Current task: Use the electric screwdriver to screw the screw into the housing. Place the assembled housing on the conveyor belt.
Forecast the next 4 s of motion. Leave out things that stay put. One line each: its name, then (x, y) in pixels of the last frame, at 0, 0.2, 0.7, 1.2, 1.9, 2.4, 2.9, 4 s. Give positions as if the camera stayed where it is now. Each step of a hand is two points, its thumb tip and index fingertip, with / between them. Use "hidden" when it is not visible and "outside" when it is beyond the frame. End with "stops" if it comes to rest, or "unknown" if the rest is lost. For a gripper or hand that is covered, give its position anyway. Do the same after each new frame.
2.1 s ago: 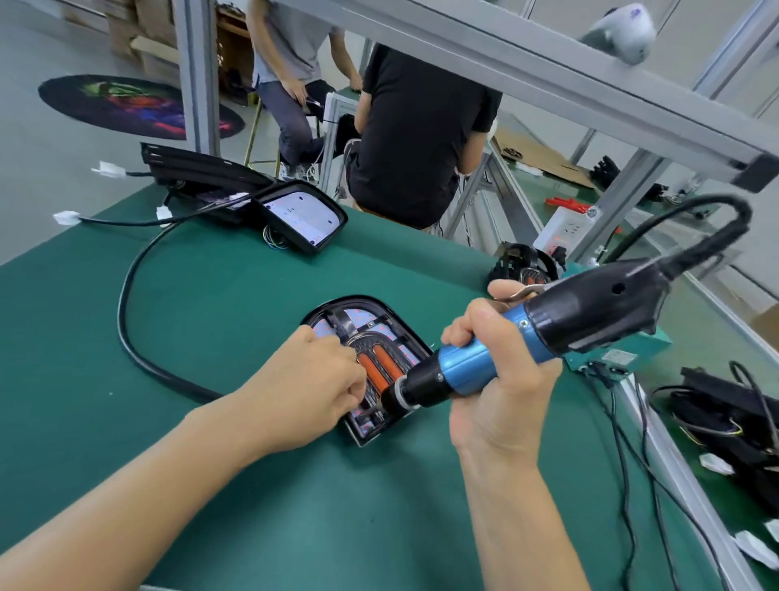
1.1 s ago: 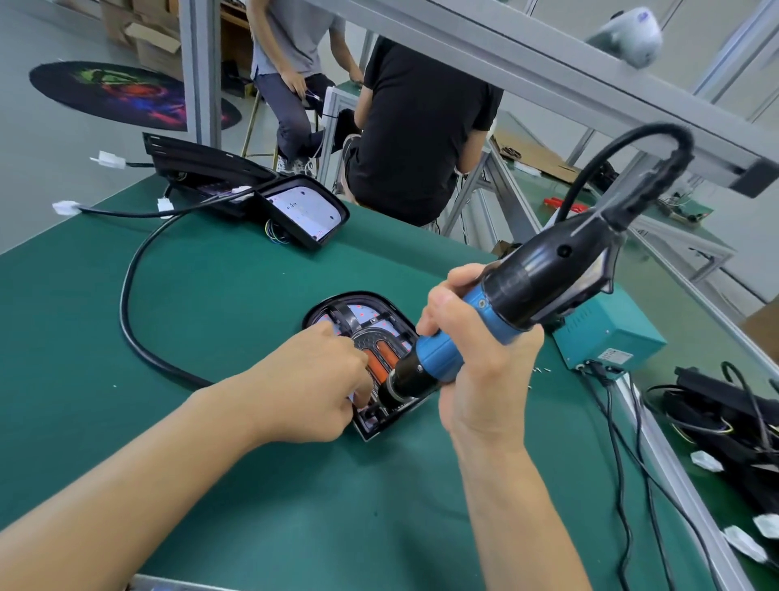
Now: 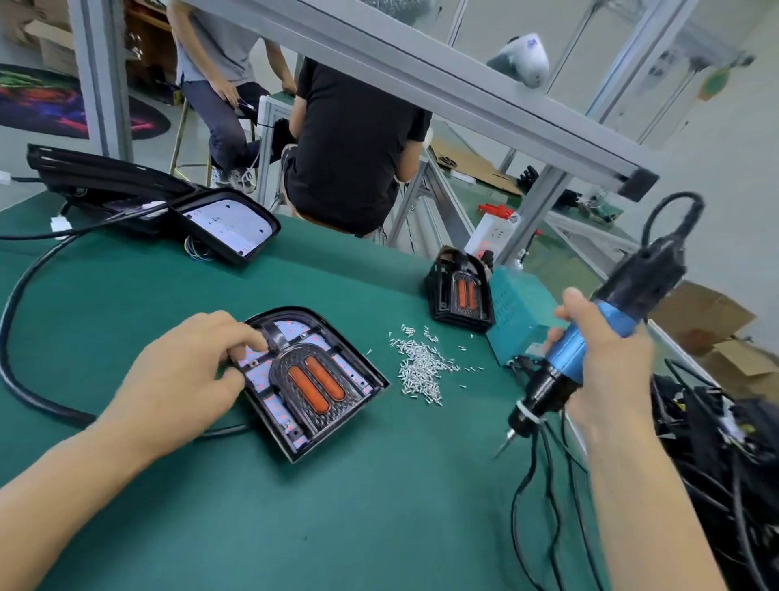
blue and black electric screwdriver: (593, 336) (555, 389) (518, 432) (511, 413) stops
black lamp housing with orange-striped insert and cable: (307, 379) (307, 379) (307, 379) (303, 379) (320, 366) (320, 361) (321, 358) (506, 317)
left hand: (233, 371)/(262, 356) (196, 392)/(216, 342) (117, 370)/(98, 321) (35, 313)/outside (16, 311)/(73, 251) (198, 441)/(160, 331) (227, 422)/(209, 341) (453, 311)/(471, 300)
right hand: (563, 293)/(582, 302) (522, 344)/(542, 361) (500, 381)/(497, 383) (314, 365)/(336, 372) (321, 370)/(334, 371) (319, 362)/(331, 369) (322, 366)/(334, 369) (492, 339)/(494, 329)

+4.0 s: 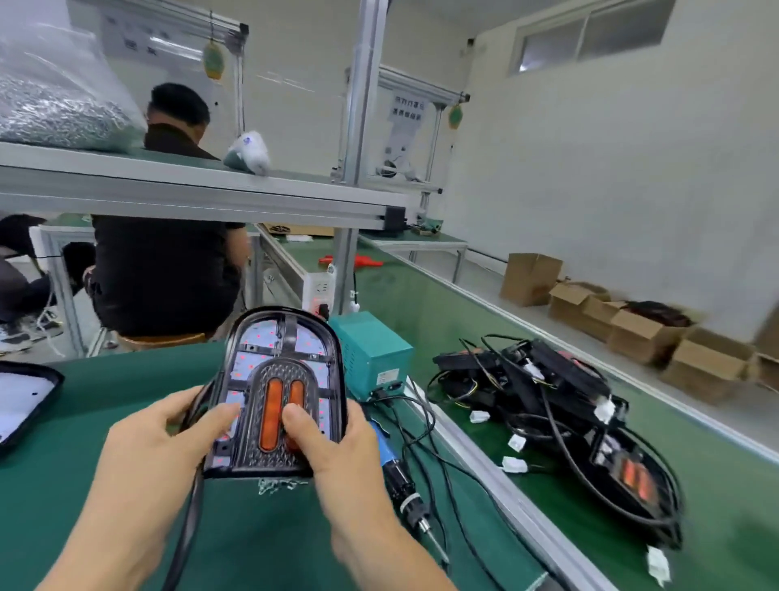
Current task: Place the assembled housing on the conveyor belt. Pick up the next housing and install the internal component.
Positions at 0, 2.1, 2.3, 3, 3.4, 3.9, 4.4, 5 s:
black lamp housing with orange-striped insert and cable: (278, 392) (490, 333) (481, 336) (468, 343) (464, 342) (484, 334) stops
left hand: (239, 405)/(245, 390) (471, 330)/(485, 325) (465, 331)/(476, 323) (439, 347)/(457, 321) (399, 364)/(422, 336) (251, 434)/(293, 384) (104, 502)/(146, 426) outside
right hand: (280, 415)/(296, 398) (532, 306)/(527, 311) (526, 306)/(530, 326) (493, 318)/(503, 333) (486, 322)/(492, 328) (363, 351)/(365, 339) (200, 448)/(215, 410) (107, 506)/(124, 453)

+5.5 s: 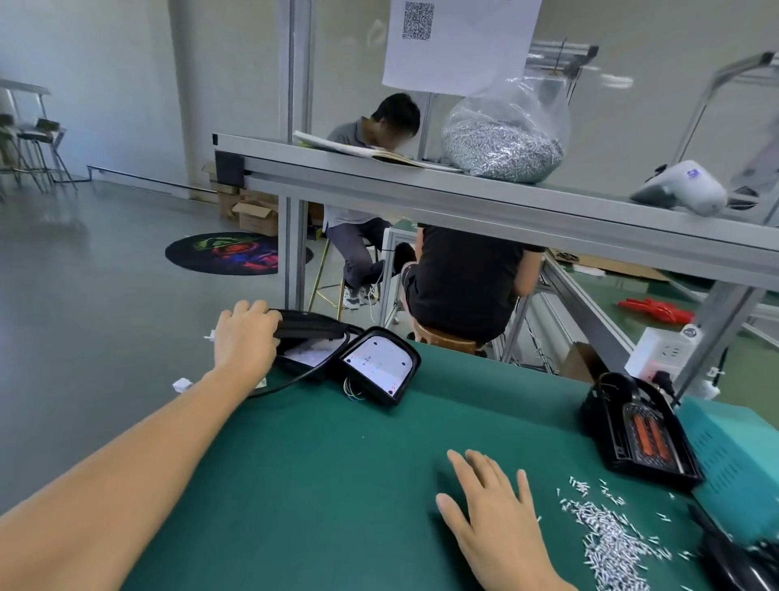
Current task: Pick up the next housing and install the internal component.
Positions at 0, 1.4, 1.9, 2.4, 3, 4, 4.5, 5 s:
blue and black electric screwdriver: (742, 570) (742, 570) (742, 570) (742, 570) (742, 570) (742, 570) outside outside
black lamp housing with white LED board and cable: (298, 327) (457, 541) (467, 541) (469, 542) (474, 532) (483, 567) (492, 584) outside
black insert with two orange strips: (648, 433) (648, 433) (643, 424) (590, 407) (502, 552) outside stops
left hand: (269, 333)/(271, 321) (418, 479)/(422, 473) (411, 486)/(423, 480) (410, 444)/(424, 468) (424, 448)/(444, 475) (428, 472)/(438, 484) (448, 479)/(442, 457) (657, 589)/(670, 586)
right hand: (441, 483)/(450, 436) (504, 493)/(487, 507) (601, 438)/(621, 446) (593, 438)/(605, 463) outside outside outside outside

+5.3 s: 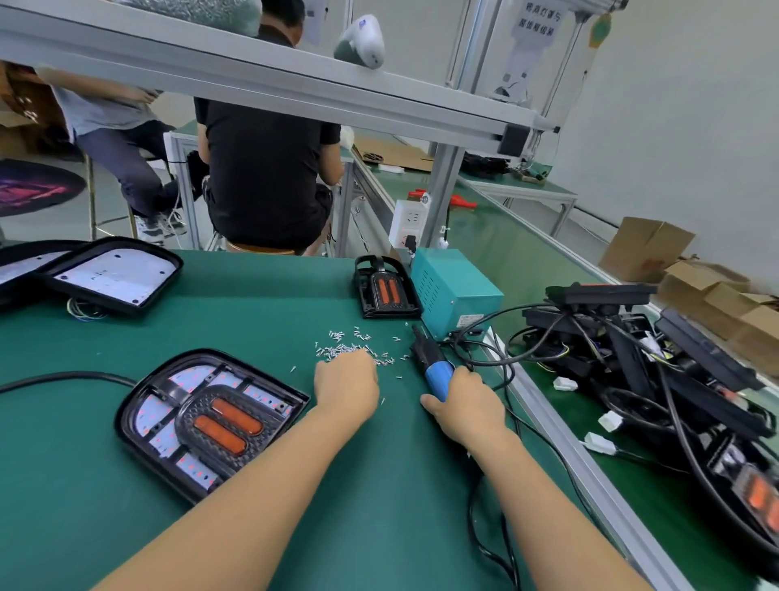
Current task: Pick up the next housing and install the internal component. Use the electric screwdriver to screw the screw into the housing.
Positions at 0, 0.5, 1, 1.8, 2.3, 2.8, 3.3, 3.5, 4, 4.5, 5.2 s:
blue and black electric screwdriver: (442, 381) (441, 381) (441, 381) (465, 321) (413, 250) (383, 245) (382, 254) (382, 257) (341, 261) (300, 267) (277, 271)
black lamp housing with white LED board and cable: (209, 422) (209, 422) (209, 422) (209, 422) (209, 422) (209, 422) (209, 422) (209, 422) (249, 430) (256, 432) (256, 432)
small silver screw: hidden hidden hidden hidden (245, 361) (232, 363) (235, 356) (231, 353) (219, 358) (197, 371) (191, 373)
left hand: (353, 380)/(368, 376) (392, 394)/(386, 395) (390, 392)/(385, 399) (343, 328)/(344, 341) (243, 356)/(246, 369) (233, 360)/(234, 374) (233, 356)/(243, 369) (228, 347)/(241, 358) (218, 388)/(171, 396) (222, 386)/(182, 378) (223, 383)/(185, 379)
right hand: (423, 391)/(456, 380) (424, 391)/(456, 379) (425, 391)/(456, 376) (430, 324)/(428, 304) (400, 214)/(415, 203) (369, 209)/(389, 194) (371, 219)/(389, 201) (364, 217)/(389, 205) (322, 243)/(350, 220) (281, 253)/(307, 231) (263, 262)/(287, 235)

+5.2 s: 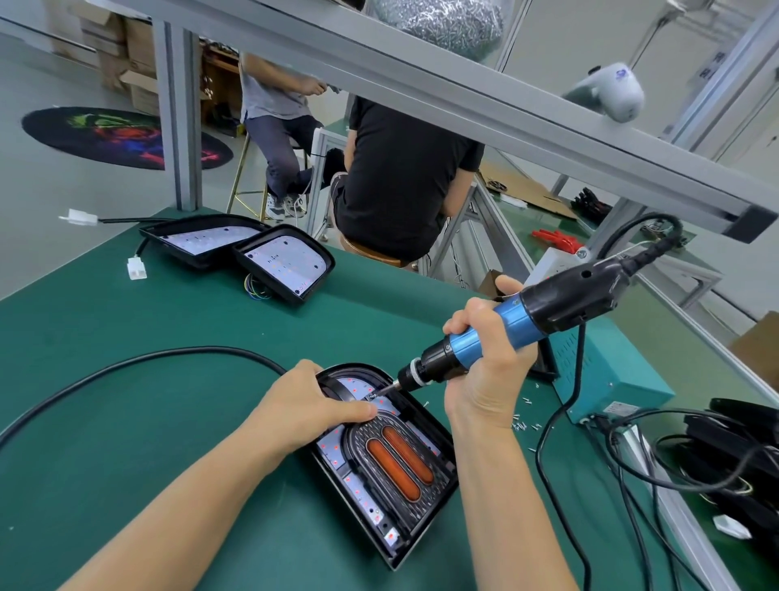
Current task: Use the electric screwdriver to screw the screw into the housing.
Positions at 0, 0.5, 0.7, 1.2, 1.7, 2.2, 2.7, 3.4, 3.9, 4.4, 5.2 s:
blue and black electric screwdriver: (499, 329) (492, 328) (488, 325) (482, 322) (476, 325) (466, 332) (593, 352) (694, 431) (683, 433) (766, 451) (768, 446)
small silver screw: hidden hidden hidden hidden hidden hidden hidden hidden hidden (463, 389) (463, 444)
left hand: (378, 408)/(337, 387) (377, 410)/(336, 389) (377, 410)/(336, 389) (379, 408)/(337, 389) (379, 410)/(338, 390) (387, 409)/(339, 390) (376, 398)/(333, 373) (425, 403)/(422, 386) (421, 383)/(428, 388) (457, 400)/(462, 391) (458, 458)/(473, 452)
right hand: (466, 306)/(497, 284) (459, 304)/(486, 279) (453, 301)/(480, 276) (449, 300)/(472, 279) (434, 309)/(456, 301) (424, 315)/(449, 292) (564, 310)/(604, 304) (668, 381)/(706, 373) (660, 384)/(688, 373) (733, 393)/(774, 385) (736, 388)/(763, 359)

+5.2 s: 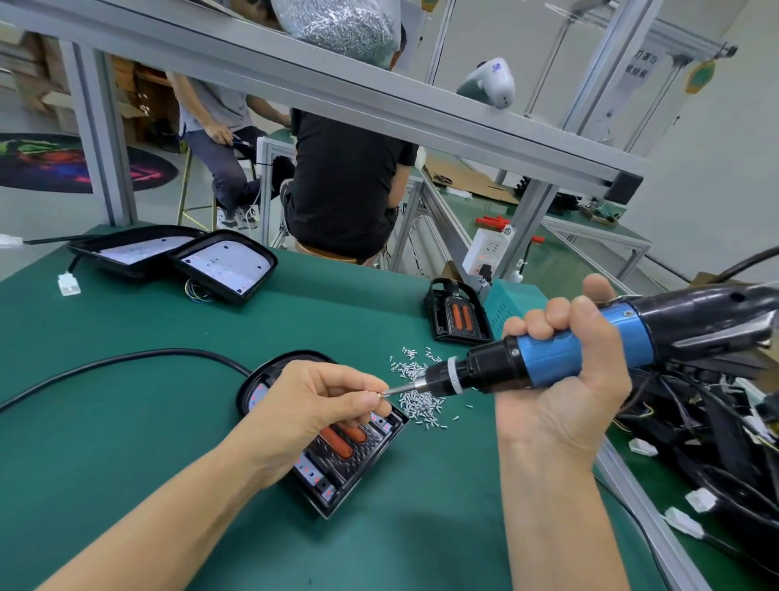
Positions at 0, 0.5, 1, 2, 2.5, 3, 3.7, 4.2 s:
blue and black electric screwdriver: (587, 345) (591, 352) (512, 366) hidden hidden (620, 406) (571, 370) (541, 376)
small silver screw: (381, 394) (397, 394) hidden hidden hidden hidden hidden hidden
small silver screw: hidden hidden hidden hidden hidden (411, 360) (355, 417) (335, 438)
left hand: (377, 406)/(390, 399) (385, 401)/(391, 397) (376, 399)/(390, 401) (397, 376)/(412, 378) (389, 375)/(394, 381) (403, 359)/(409, 362) (351, 431)/(366, 421) (330, 423)/(340, 416)
right hand: (561, 304)/(581, 281) (557, 315)/(585, 290) (482, 338)/(511, 319) unknown

